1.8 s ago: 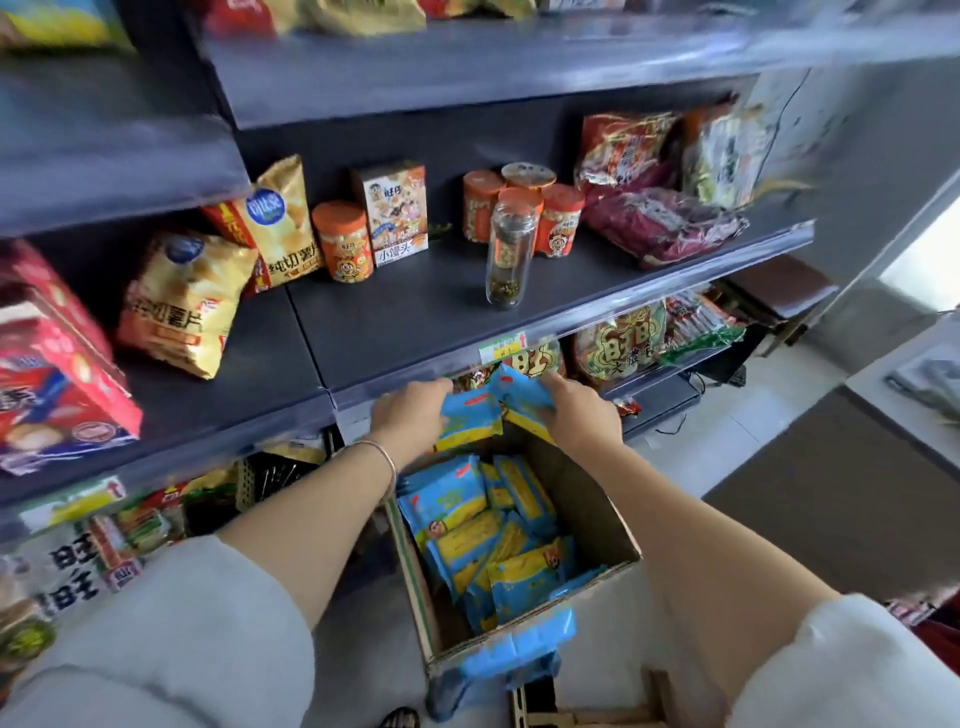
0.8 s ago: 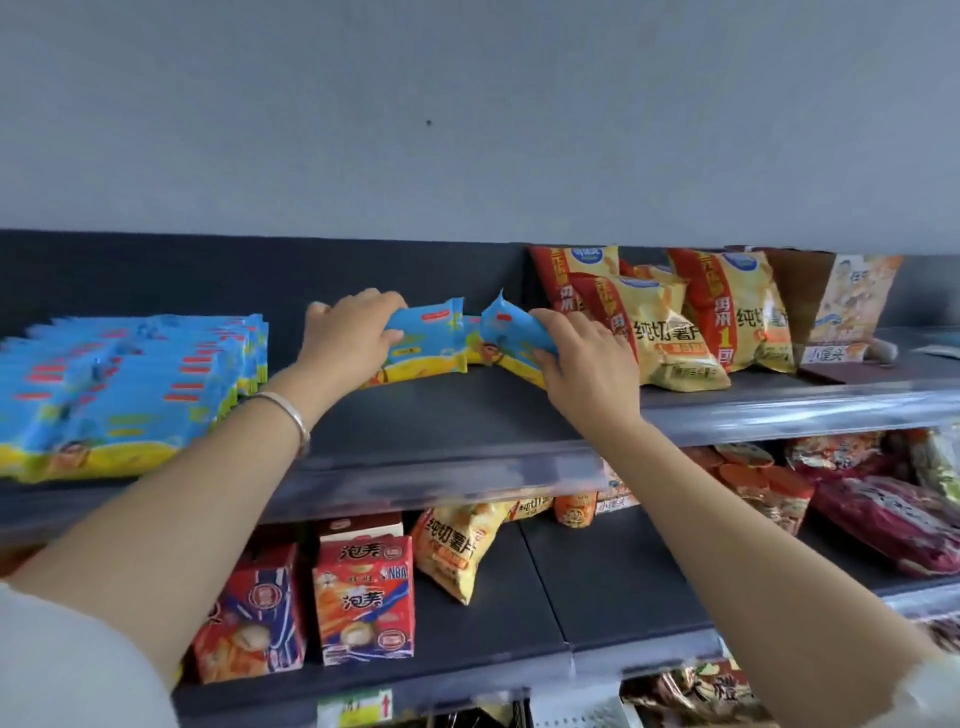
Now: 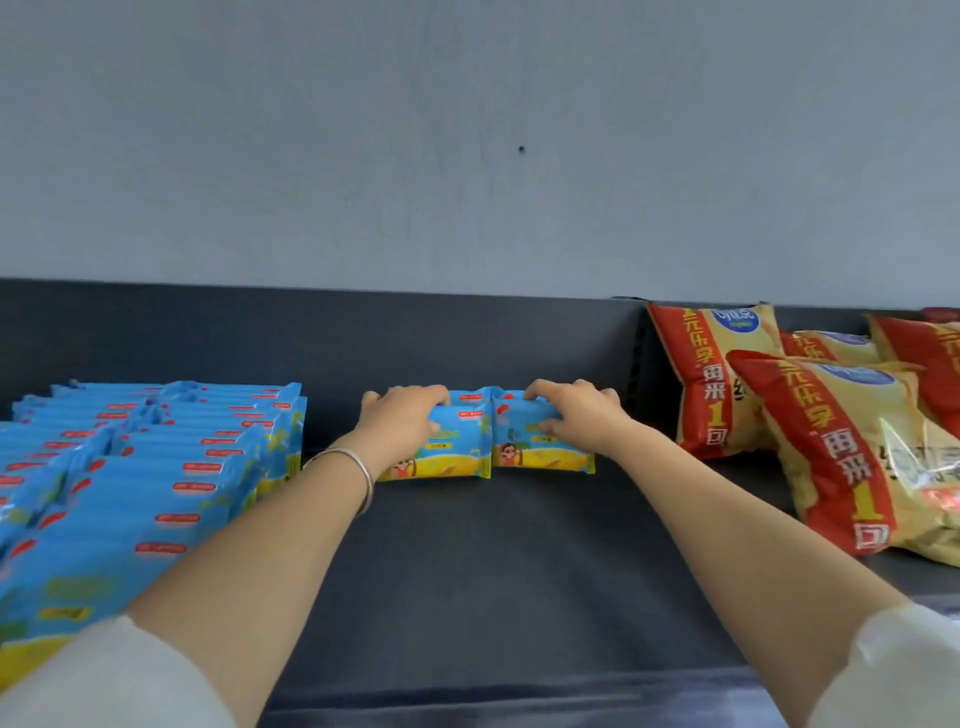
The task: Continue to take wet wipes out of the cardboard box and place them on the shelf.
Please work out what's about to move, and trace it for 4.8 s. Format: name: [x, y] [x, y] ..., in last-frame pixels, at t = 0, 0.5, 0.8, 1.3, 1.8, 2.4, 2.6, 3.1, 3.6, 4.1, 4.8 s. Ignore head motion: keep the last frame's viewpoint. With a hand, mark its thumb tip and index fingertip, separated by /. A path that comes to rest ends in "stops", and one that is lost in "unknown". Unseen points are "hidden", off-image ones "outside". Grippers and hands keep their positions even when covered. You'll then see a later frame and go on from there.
blue and yellow wet wipes pack: [439, 438] [434, 476] [433, 474] [440, 481] [429, 435] [435, 427] [437, 423] [453, 414] [453, 414] hidden hidden
left hand: [433, 411]/[444, 399] [459, 446]/[466, 405] [464, 461]/[450, 428] [464, 480]/[428, 456] [459, 449]/[448, 394] [464, 430]/[461, 376] [463, 427]/[458, 383] [590, 507]/[579, 496] outside outside outside
right hand: [541, 419]/[526, 393] [526, 432]/[514, 379] [518, 437]/[512, 384] [472, 460]/[477, 427] [505, 439]/[504, 398] [516, 434]/[504, 396] [520, 430]/[511, 390] [629, 531]/[631, 518] outside outside outside

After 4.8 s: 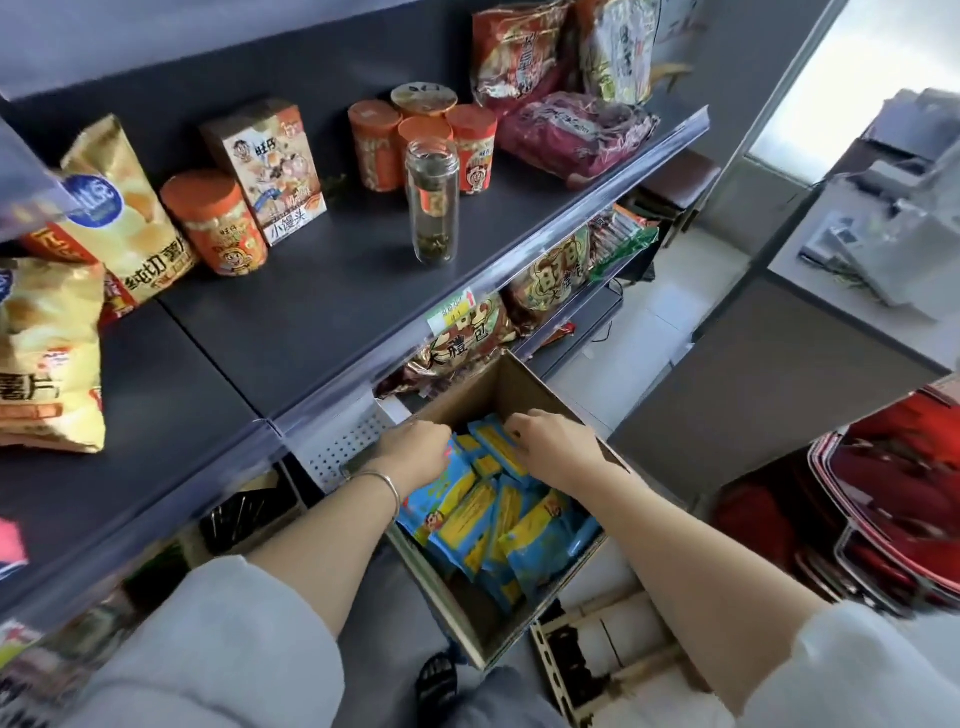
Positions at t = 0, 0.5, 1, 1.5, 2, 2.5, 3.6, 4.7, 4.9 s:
blue and yellow wet wipes pack: [435, 488] [447, 477] [439, 455] [435, 454] [433, 451] [439, 445] [454, 448] [173, 372] outside
blue and yellow wet wipes pack: hidden hidden hidden hidden hidden [475, 534] [510, 492] [412, 347] [249, 316]
left hand: [446, 448]/[441, 444] [435, 469]/[435, 451] [429, 453]/[422, 435] [426, 450]/[417, 435] [428, 445]/[419, 430] [433, 442]/[427, 423] [443, 438]/[445, 422] [148, 318]/[143, 251] outside
right hand: [512, 436]/[505, 423] [510, 462]/[504, 447] [502, 471]/[494, 463] [478, 510]/[454, 496] [486, 508]/[457, 495] [476, 514]/[456, 504] [517, 500]/[520, 463] [444, 339]/[439, 327] [291, 316]/[292, 298]

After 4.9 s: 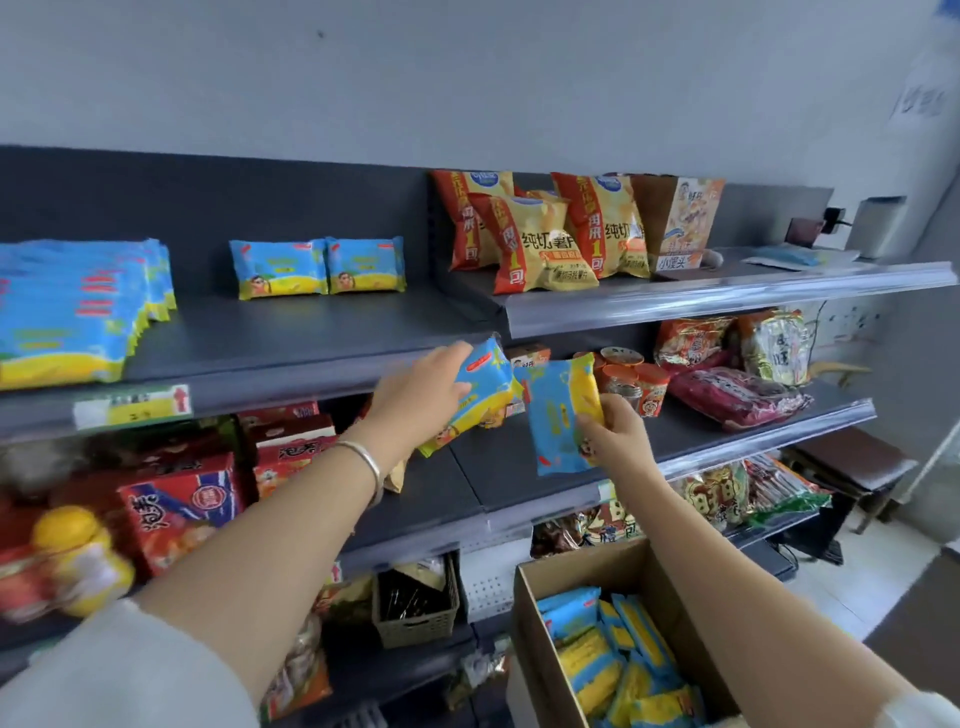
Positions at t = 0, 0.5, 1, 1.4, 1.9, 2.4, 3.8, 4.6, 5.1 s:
blue and yellow wet wipes pack: [470, 393] [289, 281] [279, 267] [285, 267] [284, 263] [284, 266] [279, 266] [287, 269] [287, 269]
blue and yellow wet wipes pack: [564, 414] [420, 270] [371, 239] [371, 245] [369, 247] [358, 241] [356, 262] stops
left hand: [467, 375]/[467, 351] [291, 260]/[288, 234] [278, 255]/[279, 243] [292, 256]/[297, 241] [306, 244]/[308, 221] [346, 242]/[346, 228] [308, 256]/[312, 227] [339, 274]/[341, 257] [542, 437]/[553, 413]
right hand: [580, 418]/[581, 412] [432, 269]/[472, 221] [380, 230]/[383, 227] [380, 232]/[383, 229] [383, 238]/[386, 238] [375, 232]/[409, 193] [359, 257]/[351, 229] [371, 275]/[379, 258] [583, 457]/[589, 437]

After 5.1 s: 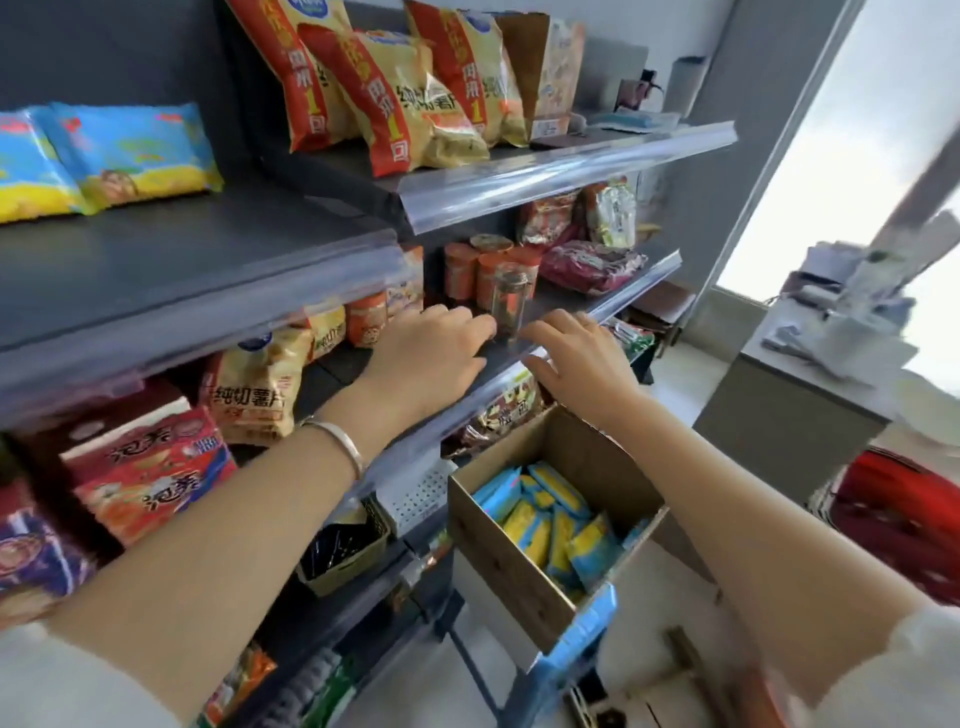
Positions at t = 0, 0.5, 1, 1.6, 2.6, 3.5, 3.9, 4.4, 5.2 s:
blue and yellow wet wipes pack: hidden [495, 504] [495, 504] [490, 502] [546, 364] [441, 268] [299, 157] [12, 186] [38, 213]
blue and yellow wet wipes pack: hidden [556, 486] [556, 486] [548, 479] [592, 383] [563, 268] [423, 165] [187, 139] [173, 163]
left hand: [490, 346]/[492, 316] [548, 429]/[543, 415] [516, 464]/[514, 458] [505, 490]/[511, 476] [546, 343]/[558, 318] [490, 227]/[472, 200] [325, 91]/[305, 42] outside [6, 135]/outside
right hand: [526, 356]/[523, 334] [603, 439]/[594, 420] [573, 470]/[567, 457] [555, 506]/[559, 478] [609, 380]/[603, 366] [588, 257]/[584, 261] [450, 150]/[448, 148] [178, 115]/[182, 103] [156, 134]/[138, 108]

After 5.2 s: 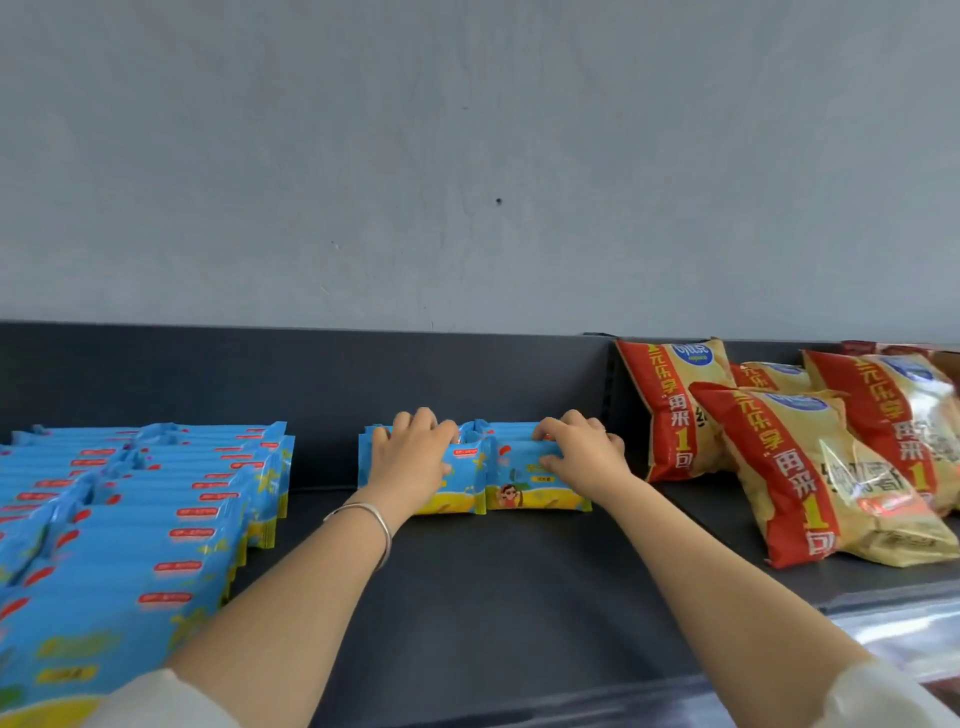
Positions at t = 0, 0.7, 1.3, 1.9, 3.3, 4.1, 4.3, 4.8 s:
blue and yellow wet wipes pack: [430, 473] [433, 474] [444, 495] stops
left hand: [448, 453]/[454, 429] [459, 458]/[463, 417] [598, 506]/[593, 470] outside outside outside outside outside
right hand: [540, 456]/[534, 431] [539, 459]/[533, 420] [629, 507]/[632, 478] outside outside outside outside outside

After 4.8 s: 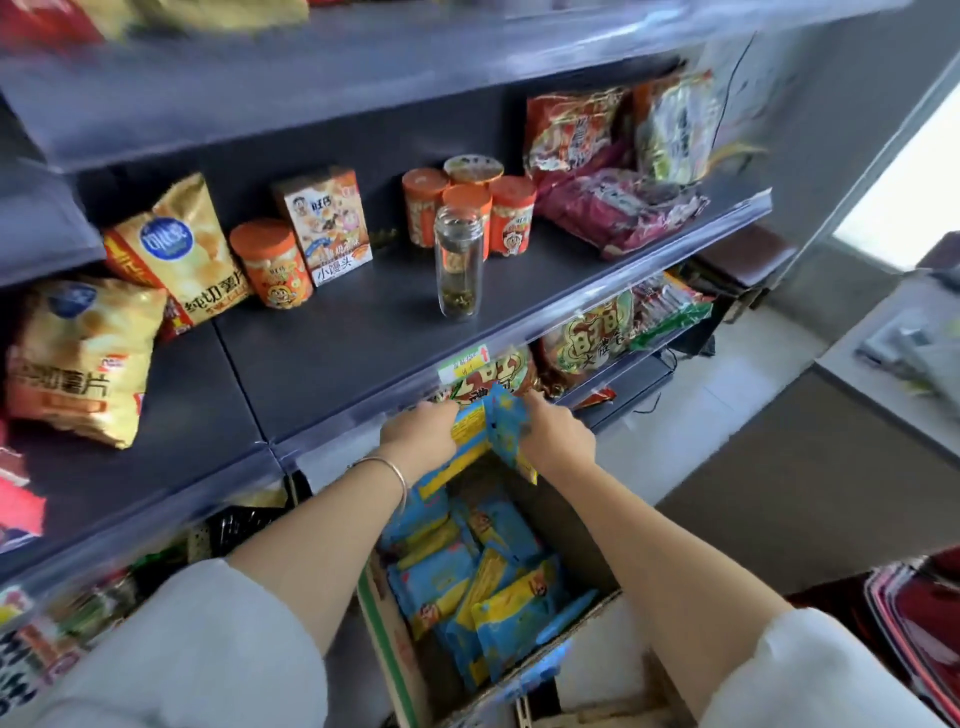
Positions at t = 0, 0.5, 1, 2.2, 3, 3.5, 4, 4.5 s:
blue and yellow wet wipes pack: [458, 446] [445, 283] [198, 107] outside outside outside outside outside
blue and yellow wet wipes pack: [511, 431] [550, 292] [379, 199] outside outside outside outside outside
left hand: [444, 432]/[445, 426] [434, 267]/[424, 249] [222, 136]/[218, 45] outside outside outside outside outside
right hand: [534, 424]/[525, 398] [588, 270]/[602, 261] [431, 145]/[445, 139] outside outside outside outside outside

